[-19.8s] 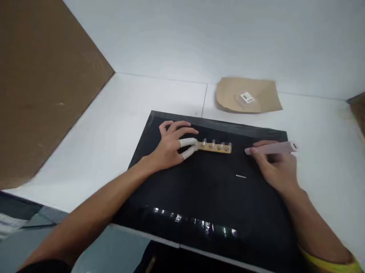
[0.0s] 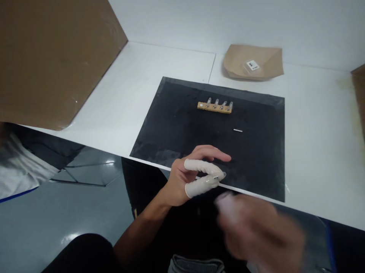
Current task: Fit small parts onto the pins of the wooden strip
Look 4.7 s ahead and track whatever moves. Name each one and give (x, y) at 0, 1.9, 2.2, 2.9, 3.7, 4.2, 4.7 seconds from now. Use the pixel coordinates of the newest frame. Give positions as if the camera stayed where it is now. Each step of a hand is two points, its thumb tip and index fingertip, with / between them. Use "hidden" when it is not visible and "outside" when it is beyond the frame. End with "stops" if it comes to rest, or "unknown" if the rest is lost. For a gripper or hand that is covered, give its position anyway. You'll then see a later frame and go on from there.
pink pen-shaped tool: hidden hidden hidden (273, 233) (246, 184) (240, 190) (244, 196)
small clear nail-tip part: (222, 176) (218, 181) (219, 181) (215, 151) (204, 100) stops
left hand: (222, 184)/(224, 184) (221, 185)/(224, 185) (221, 187)/(224, 184) (211, 152)/(215, 150) (200, 104)/(201, 100) (196, 107)/(198, 101) (165, 99)/(191, 97)

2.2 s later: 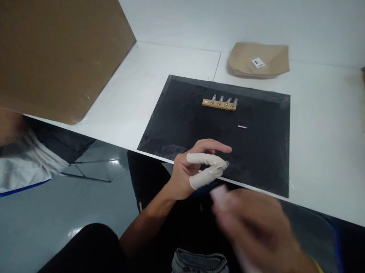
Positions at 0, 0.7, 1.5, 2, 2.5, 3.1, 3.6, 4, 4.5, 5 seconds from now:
pink pen-shaped tool: hidden (277, 218) (251, 177) (245, 183) (249, 187) outside outside outside (347, 242) outside
small clear nail-tip part: (225, 165) (221, 141) (209, 97) stops
left hand: (227, 174)/(230, 171) (217, 145)/(220, 142) (205, 101)/(206, 98) (201, 104)/(204, 98) (175, 92)/(198, 91) (171, 137)/(211, 178) (179, 143)/(211, 199) (180, 143)/(244, 171) (187, 142)/(260, 168) (199, 138)/(268, 175)

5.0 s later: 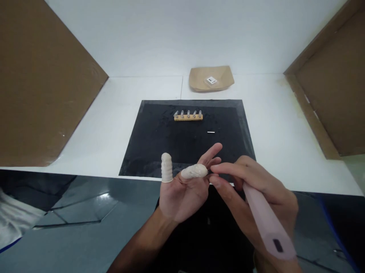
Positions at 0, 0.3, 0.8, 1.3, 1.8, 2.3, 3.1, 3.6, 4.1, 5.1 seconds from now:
pink pen-shaped tool: (265, 218) (273, 225) (275, 224) (278, 228) (282, 229) (278, 225) (275, 224) (275, 216) (288, 218) (295, 208)
left hand: (166, 152)/(206, 171) (169, 152)/(209, 172) (173, 151)/(215, 172) (177, 152)/(219, 176) (175, 152)/(217, 174) (177, 152)/(218, 174) (175, 152)/(216, 175) (175, 151)/(213, 170) (181, 150)/(216, 158) (178, 124)/(243, 127)
right hand: (211, 175)/(212, 169) (215, 178)/(216, 170) (218, 178)/(219, 175) (220, 181)/(220, 180) (224, 180)/(225, 178) (219, 180)/(222, 175) (223, 180)/(224, 178) (223, 179)/(222, 172) (226, 176)/(224, 170) (236, 218)/(245, 167)

